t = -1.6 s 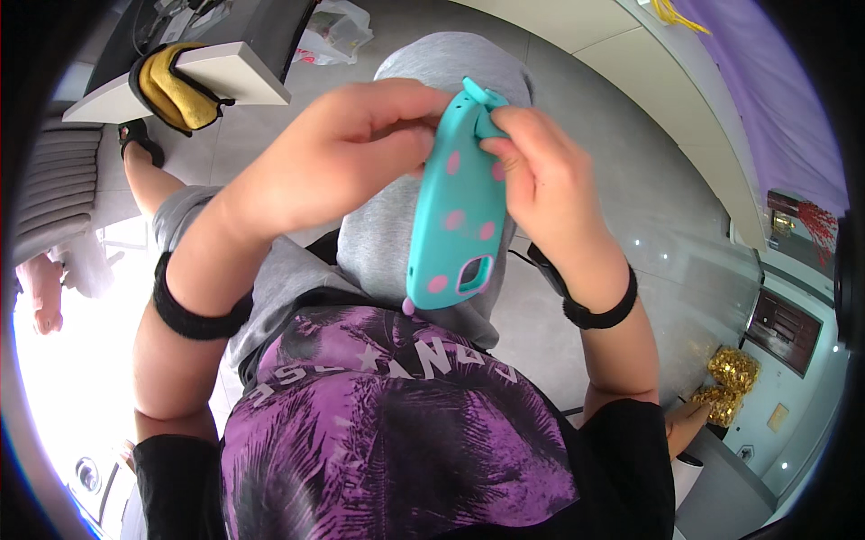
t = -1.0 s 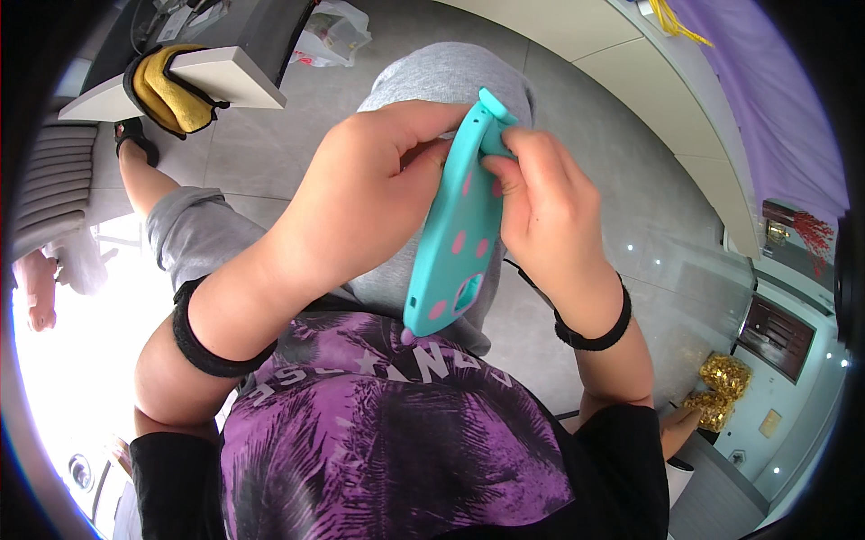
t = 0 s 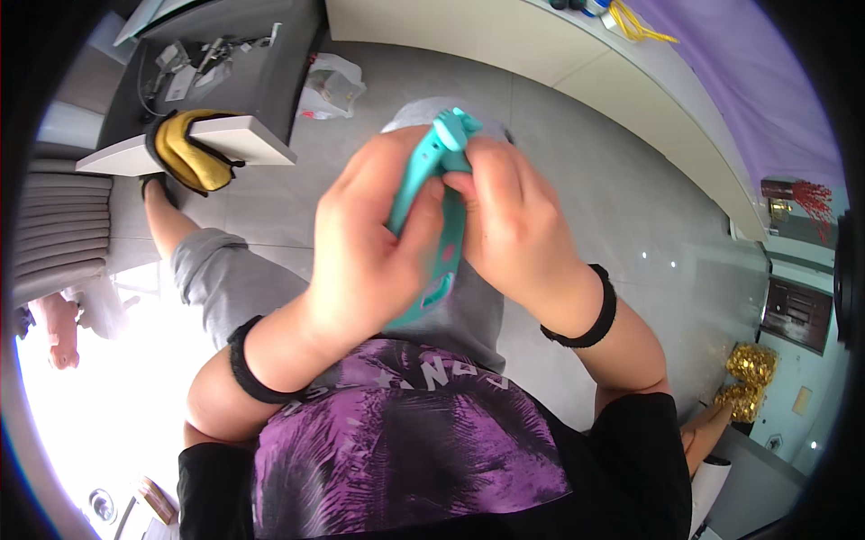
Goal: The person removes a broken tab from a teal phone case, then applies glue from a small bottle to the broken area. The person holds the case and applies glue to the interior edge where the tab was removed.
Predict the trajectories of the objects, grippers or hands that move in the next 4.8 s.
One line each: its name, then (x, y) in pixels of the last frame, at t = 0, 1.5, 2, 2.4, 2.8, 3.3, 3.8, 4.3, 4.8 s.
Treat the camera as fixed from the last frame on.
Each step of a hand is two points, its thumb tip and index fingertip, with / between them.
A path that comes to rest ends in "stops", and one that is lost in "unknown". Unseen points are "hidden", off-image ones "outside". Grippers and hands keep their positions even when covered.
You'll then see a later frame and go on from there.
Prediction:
teal phone case with pink dots: (441, 223) (313, 160) (329, 191) (299, 176) (250, 154) (214, 224) (242, 268) (260, 297) (190, 211)
left hand: (426, 185)/(436, 145) (310, 196)/(303, 142) (317, 220)/(319, 154) (319, 203)/(289, 169) (257, 223)/(256, 186) (266, 320)/(256, 304) (316, 368)/(302, 371) (315, 403)/(291, 413) (268, 323)/(275, 342)
right hand: (453, 178)/(457, 155) (339, 208)/(341, 130) (360, 203)/(352, 147) (333, 194)/(331, 128) (345, 219)/(326, 154) (371, 244)/(336, 200) (394, 277)/(357, 232) (419, 305)/(359, 270) (364, 300)/(320, 230)

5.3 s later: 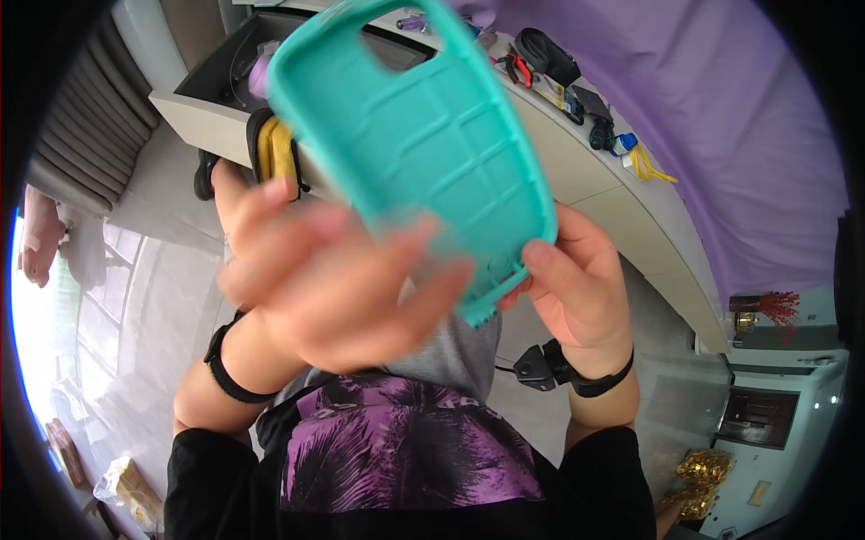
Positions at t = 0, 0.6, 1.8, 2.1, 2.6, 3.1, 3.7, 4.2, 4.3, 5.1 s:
teal phone case with pink dots: (422, 146) (454, 136) (363, 129) (291, 90) (259, 35) (270, 30) (526, 96) (687, 200) (687, 212) (682, 201)
small white glue bottle: outside outside outside outside outside outside outside (269, 1) outside (228, 2)
left hand: (405, 241)/(425, 236) (449, 246)/(463, 209) (395, 203)/(387, 176) (316, 91)/(284, 70) (235, 31)/(278, 7) (249, 4)/outside (360, 36)/(352, 8) (261, 7)/outside (262, 5)/outside (245, 4)/(227, 8)
right hand: (536, 244)/(506, 226) (533, 238)/(496, 213) (411, 180)/(409, 179) (357, 129)/(344, 96) (327, 74)/(318, 41) (347, 85)/(349, 50) (531, 128)/(528, 123) (668, 207)/(668, 208) stops

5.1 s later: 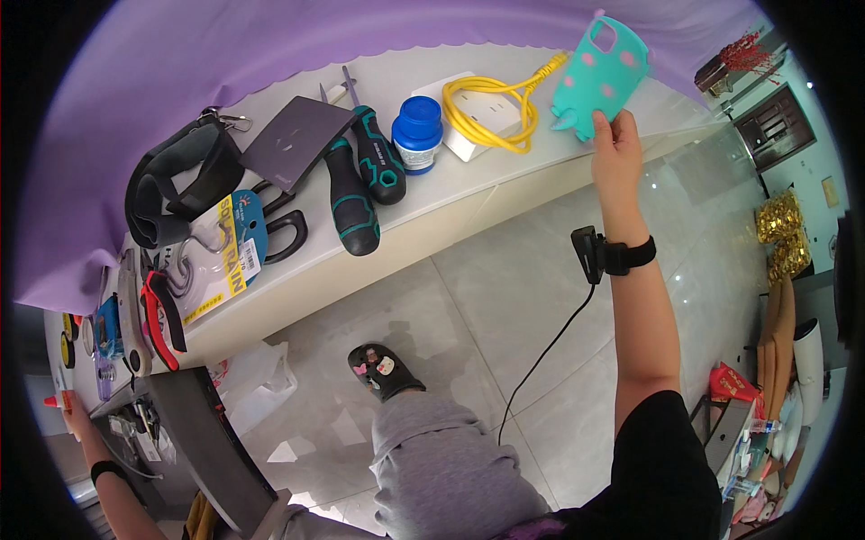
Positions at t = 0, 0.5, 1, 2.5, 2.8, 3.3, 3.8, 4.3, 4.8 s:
small white glue bottle: (66, 401) (62, 407) (267, 439) (349, 407) (366, 412) (350, 391) (359, 411) outside outside
red glue bottle cap: (51, 401) (49, 408) (225, 419) (394, 404) (397, 406) (405, 376) (409, 395) outside outside
left hand: (71, 387)/(71, 396) (63, 391)/(61, 392) (282, 452)/(258, 420) (351, 416)/(338, 385) (371, 422)/(349, 394) (383, 402)/(350, 371) (389, 425)/(369, 406) outside outside
right hand: (597, 112)/(597, 119) (590, 120)/(597, 119) (466, 323)/(468, 259) (403, 404)/(409, 386) (418, 398)/(409, 380) (419, 377)/(415, 362) (409, 355)/(417, 376) outside/(442, 530) outside

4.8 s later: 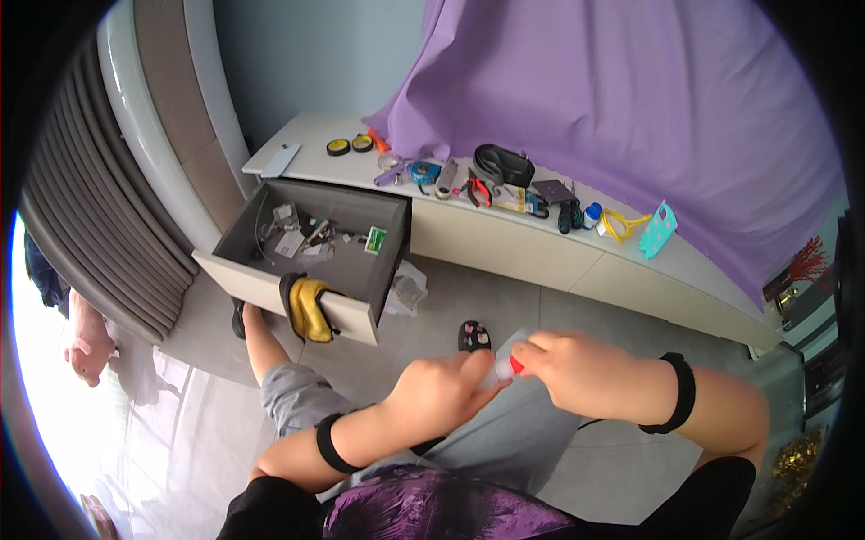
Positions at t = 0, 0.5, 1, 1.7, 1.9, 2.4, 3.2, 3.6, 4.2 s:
small white glue bottle: (493, 373) (475, 390) (444, 373) (437, 374) (428, 385) (435, 368) (426, 383) (420, 407) (431, 390)
red glue bottle cap: (518, 363) (496, 391) (488, 380) (474, 361) (465, 373) (472, 357) (467, 361) (465, 390) (465, 377)
left hand: (500, 386)/(484, 365) (449, 396)/(454, 376) (468, 389)/(457, 377) (464, 390)/(459, 372) (450, 407)/(458, 403) (443, 374)/(430, 346) (453, 397)/(430, 375) (443, 431)/(444, 415) (456, 406)/(436, 382)
right hand: (531, 372)/(525, 362) (502, 411)/(510, 403) (492, 379)/(492, 362) (491, 358)/(495, 361) (496, 374)/(486, 369) (487, 360)/(490, 359) (489, 383)/(485, 375) (488, 397)/(473, 385) (485, 382)/(493, 365)

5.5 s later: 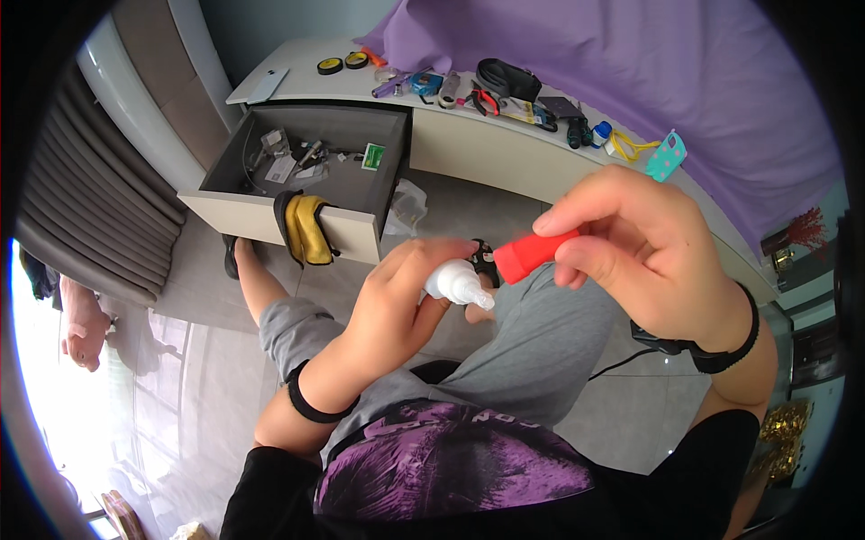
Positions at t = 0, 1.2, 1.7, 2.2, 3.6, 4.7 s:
small white glue bottle: (453, 281) (410, 269) (362, 254) (385, 240) (395, 237) (387, 237)
red glue bottle cap: (531, 252) (459, 256) (444, 264) (452, 259) (467, 257) (477, 246)
left hand: (448, 287)/(466, 247) (419, 286)/(414, 247) (319, 265)/(346, 226) (321, 255)/(360, 209) (332, 241)/(367, 201) (337, 240)/(362, 203)
right hand: (565, 252)/(544, 233) (476, 272)/(460, 250) (457, 278)/(447, 258) (458, 279)/(452, 257) (472, 282)/(463, 254) (476, 276)/(470, 248)

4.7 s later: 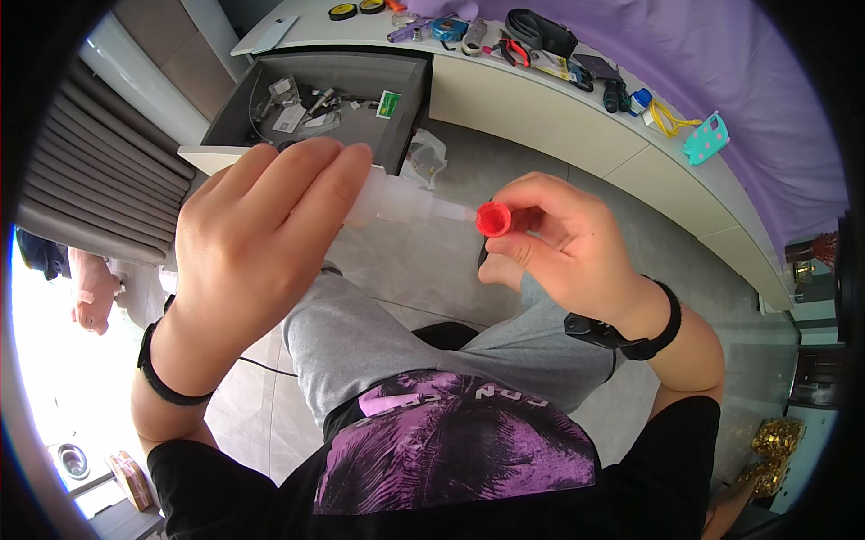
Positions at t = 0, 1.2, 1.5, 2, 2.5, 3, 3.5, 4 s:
teal phone case with pink dots: (705, 139) (705, 139) (705, 139) (705, 139) (702, 144) (713, 142) (536, 252) (468, 275)
small white glue bottle: (383, 197) (353, 234) (349, 233) (383, 213) (391, 203) (410, 191) (434, 197) (464, 259)
red glue bottle cap: (495, 219) (630, 108) (653, 127) (643, 123) stops
left hand: (323, 200)/(350, 155) (368, 246)/(361, 227) (360, 240)/(358, 225) (393, 221)/(391, 209) (404, 212)/(399, 193) (419, 206)/(415, 173) (448, 229)/(454, 193) (465, 283)/(461, 259)
right hand: (492, 250)/(487, 215) (621, 121)/(623, 121) (650, 140)/(649, 134) (643, 136)/(646, 138) (696, 150)/(703, 157) (718, 158)/(713, 151) (560, 282)/(556, 279) (493, 303)/(496, 272)

